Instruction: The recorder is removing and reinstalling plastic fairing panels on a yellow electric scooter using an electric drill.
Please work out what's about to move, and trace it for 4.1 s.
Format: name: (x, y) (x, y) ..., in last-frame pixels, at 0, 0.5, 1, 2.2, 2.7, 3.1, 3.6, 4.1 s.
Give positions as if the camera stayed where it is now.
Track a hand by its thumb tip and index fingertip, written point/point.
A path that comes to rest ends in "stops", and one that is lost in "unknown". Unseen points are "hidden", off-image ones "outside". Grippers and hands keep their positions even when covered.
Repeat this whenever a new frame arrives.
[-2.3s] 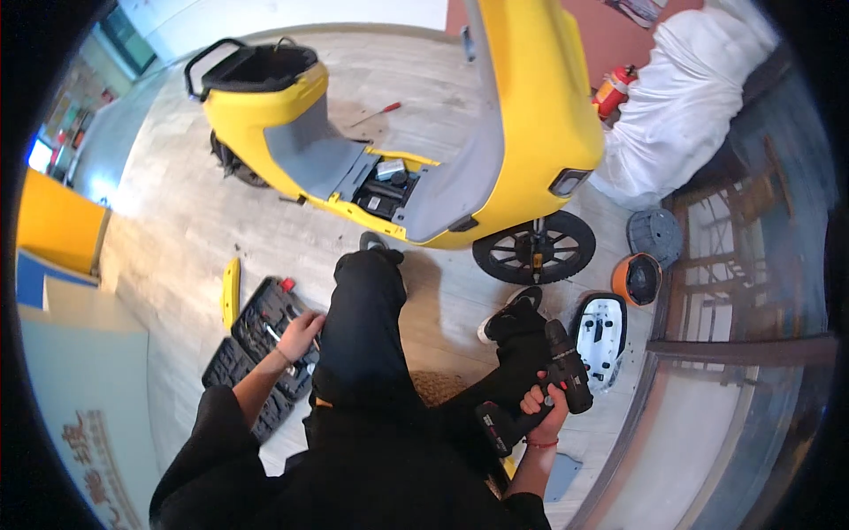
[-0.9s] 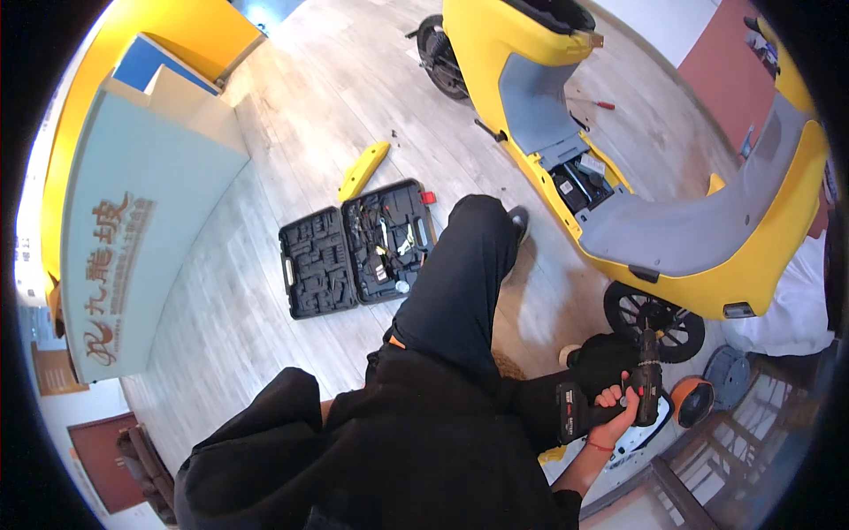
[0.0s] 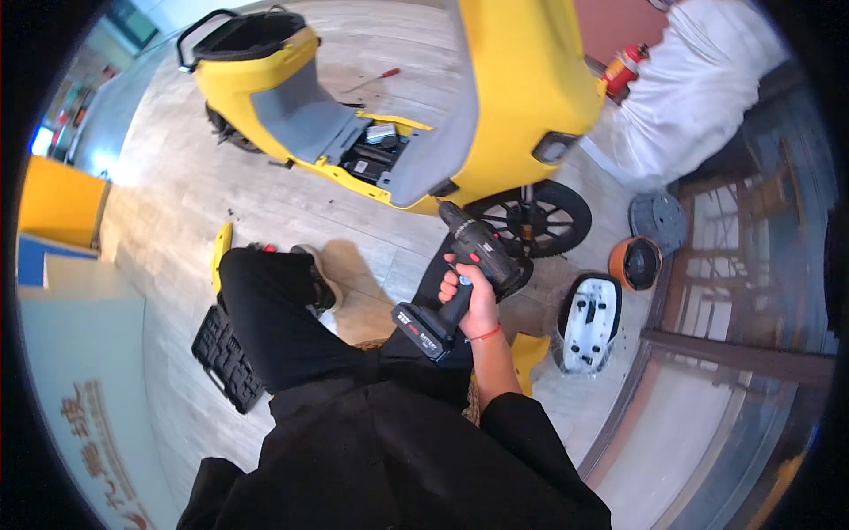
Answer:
black cordless drill: (480, 257) (478, 256) (488, 257) (531, 280) (486, 255) (467, 250) (421, 277) (344, 233)
woven wicker chair: (375, 346) (375, 346) (375, 346) (401, 403) (379, 339) (446, 380) stops
left hand: (295, 424)/(296, 428) (285, 424)/(286, 428) (266, 296)/(265, 295) (419, 362)/(406, 375) (370, 313)/(361, 329) (363, 237)/(365, 240) (351, 235)/(377, 238) (342, 174)/(363, 200)
right hand: (462, 265)/(450, 260) (463, 265)/(450, 257) (479, 271)/(468, 263) (520, 292)/(504, 299) (480, 273)/(467, 272) (447, 265)/(443, 255) (391, 294)/(377, 292) (383, 280)/(386, 263)

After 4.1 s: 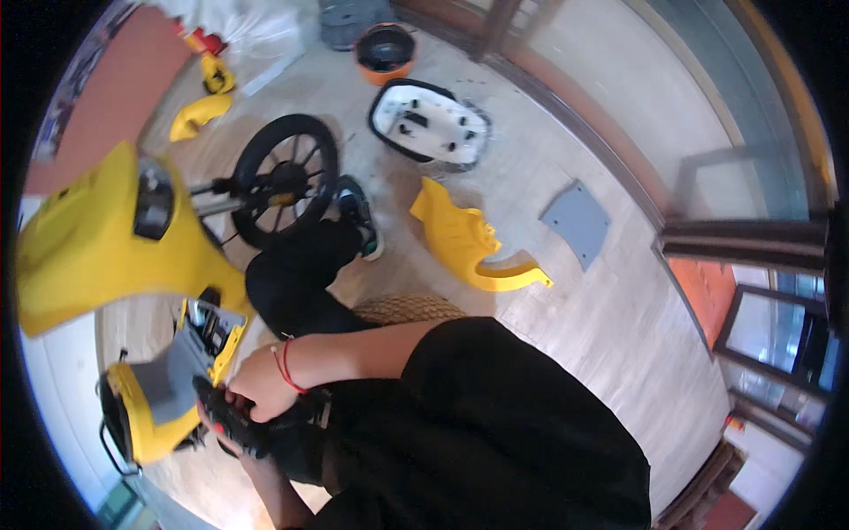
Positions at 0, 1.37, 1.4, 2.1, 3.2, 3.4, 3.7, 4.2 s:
black cordless drill: (232, 420) hidden hidden (257, 382) (243, 443) (248, 436) (251, 434) (254, 440)
grey plastic footboard panel: (577, 223) (577, 223) (577, 223) (580, 228) (483, 131) (387, 215) (284, 367) (230, 352)
left hand: (195, 401)/(217, 385) (198, 332)/(217, 338) (197, 330)/(217, 337) (227, 353)/(260, 357) (212, 442)/(224, 432) (219, 438)/(231, 426) (223, 433)/(236, 423) (232, 440)/(241, 428)
right hand: (261, 412)/(255, 395) (546, 229)/(545, 229) (547, 228)/(547, 228) (578, 240)/(574, 242) (596, 246)/(576, 218) (522, 356)/(499, 283) (346, 431)/(334, 400) (265, 392)/(257, 367)

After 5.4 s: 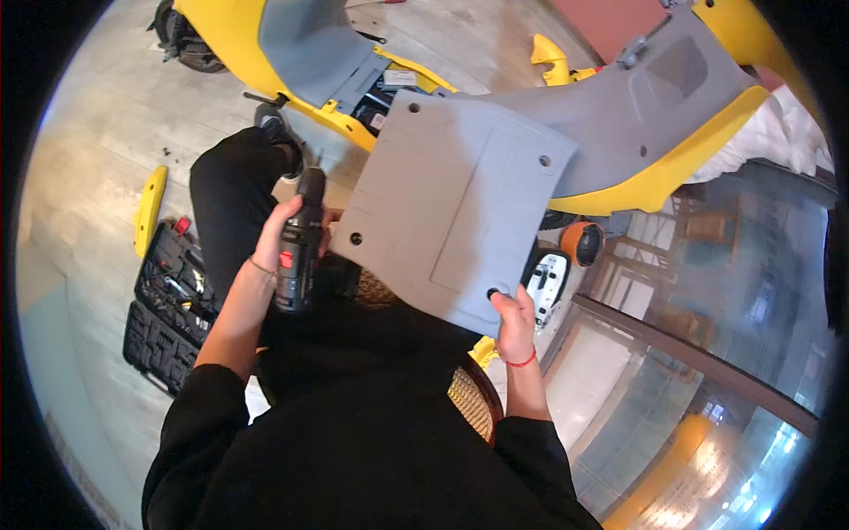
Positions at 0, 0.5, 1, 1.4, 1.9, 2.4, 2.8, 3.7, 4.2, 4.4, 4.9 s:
black cordless drill: (300, 246) (306, 257) (304, 261) (288, 239) (310, 252) (321, 258) (320, 259) (324, 262) stops
grey plastic footboard panel: (454, 209) (463, 194) (452, 197) (440, 221) (413, 233) (420, 248) (418, 252) (417, 259) stops
left hand: (294, 194)/(323, 223) (308, 200)/(332, 226) (304, 212)/(330, 232) (276, 183)/(302, 223) (308, 200)/(326, 223) (326, 210)/(340, 233) (326, 209)/(339, 233) (332, 215)/(344, 239) stops
right hand: (495, 298)/(490, 272) (494, 284)/(492, 270) (467, 295)/(471, 275) (475, 313)/(476, 296) (462, 309)/(491, 283) (457, 325)/(467, 318) (461, 332)/(481, 304) (456, 330)/(459, 315) (450, 339)/(456, 321) (450, 338)/(469, 319) (448, 338)/(465, 327)

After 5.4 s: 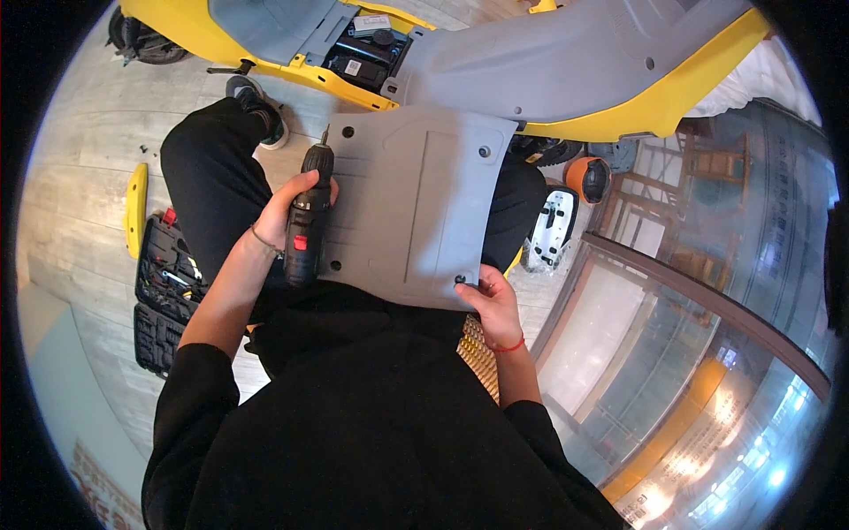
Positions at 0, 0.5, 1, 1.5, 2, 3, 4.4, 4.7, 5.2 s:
black cordless drill: (308, 220) (305, 217) (304, 216) (322, 209) (313, 225) (310, 248) (353, 255) (382, 264) (425, 268)
grey plastic footboard panel: (411, 208) (412, 203) (410, 198) (430, 185) (441, 200) (463, 222) (476, 225) (477, 242) (489, 261)
left hand: (310, 169)/(327, 193) (305, 166)/(324, 187) (304, 163)/(321, 187) (320, 149)/(339, 173) (315, 161)/(337, 186) (308, 204)/(327, 203) (375, 230)/(378, 229) (421, 251)/(414, 247) (459, 254)/(452, 253)
right hand: (457, 290)/(463, 267) (465, 294)/(471, 269) (466, 279)/(476, 260) (484, 272)/(494, 262) (497, 282)/(489, 256) (551, 215)/(540, 187) (547, 206)/(550, 201) (545, 234)/(547, 232) (535, 257)/(539, 252)

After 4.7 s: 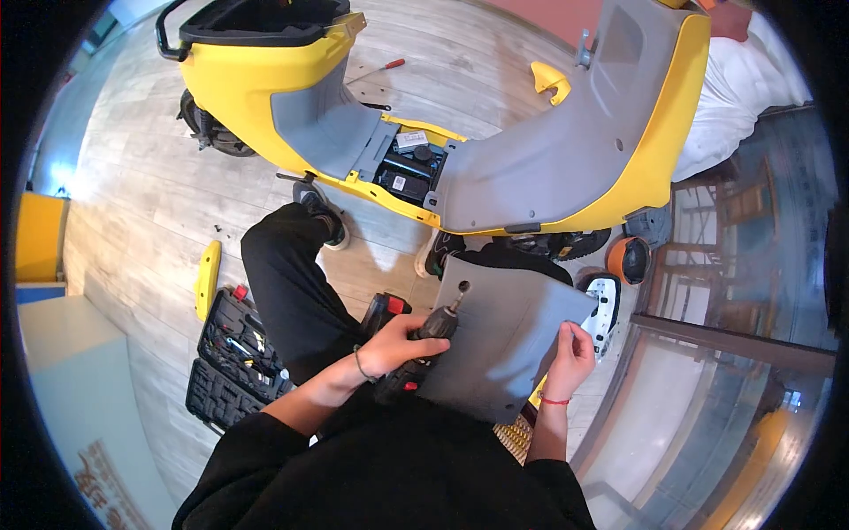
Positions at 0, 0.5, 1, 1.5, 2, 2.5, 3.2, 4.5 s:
black cordless drill: (415, 355) (454, 360) (438, 348) (438, 345) (441, 348) (446, 347) (443, 348) (439, 362)
grey plastic footboard panel: (499, 338) (515, 353) (506, 340) (504, 336) (504, 338) (506, 338) (508, 340) (506, 350)
left hand: (446, 346)/(443, 342) (482, 349)/(479, 347) (456, 327)/(454, 336) (456, 324)/(453, 333) (464, 329)/(459, 335) (469, 329)/(463, 334) (465, 333)/(460, 338) (469, 348)/(462, 348)
right hand: (564, 326)/(567, 324) (563, 347)/(567, 342) (555, 330)/(564, 324) (557, 324)/(564, 319) (560, 318)/(563, 318) (561, 316)/(563, 318) (566, 327)/(563, 319) (482, 303)/(483, 289)

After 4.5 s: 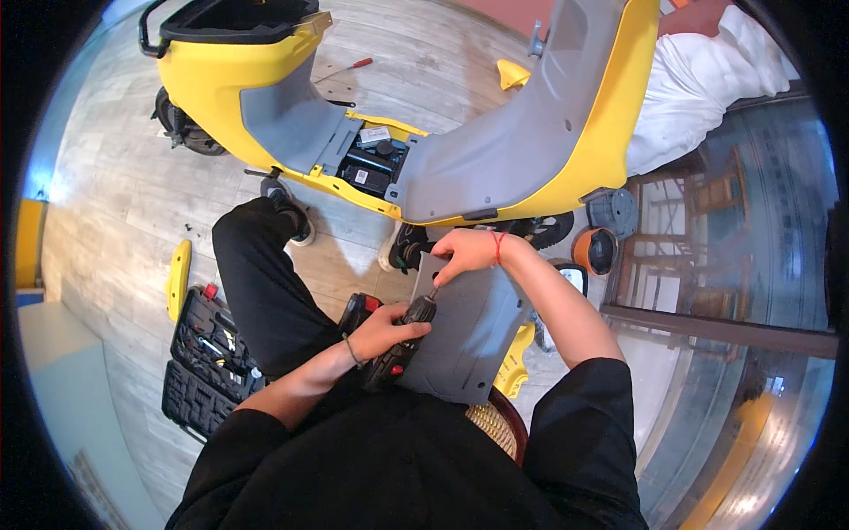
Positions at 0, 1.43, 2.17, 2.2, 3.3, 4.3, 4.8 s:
black cordless drill: (399, 344) (388, 302) (391, 303) stops
grey plastic footboard panel: (467, 331) (455, 332) (451, 335) (451, 335) (448, 335) (452, 329) (456, 322)
left hand: (428, 328)/(422, 330) (397, 268)/(411, 279) (405, 268)/(410, 278) (405, 267)/(411, 277) (413, 272)/(416, 283) (414, 273)/(423, 277) (408, 270)/(417, 278)
right hand: (440, 285)/(442, 273) (438, 285)/(441, 274) (446, 292)/(446, 289) (447, 293)/(447, 289) (450, 290)/(449, 286) (457, 285)/(456, 283) (473, 337)/(474, 332)

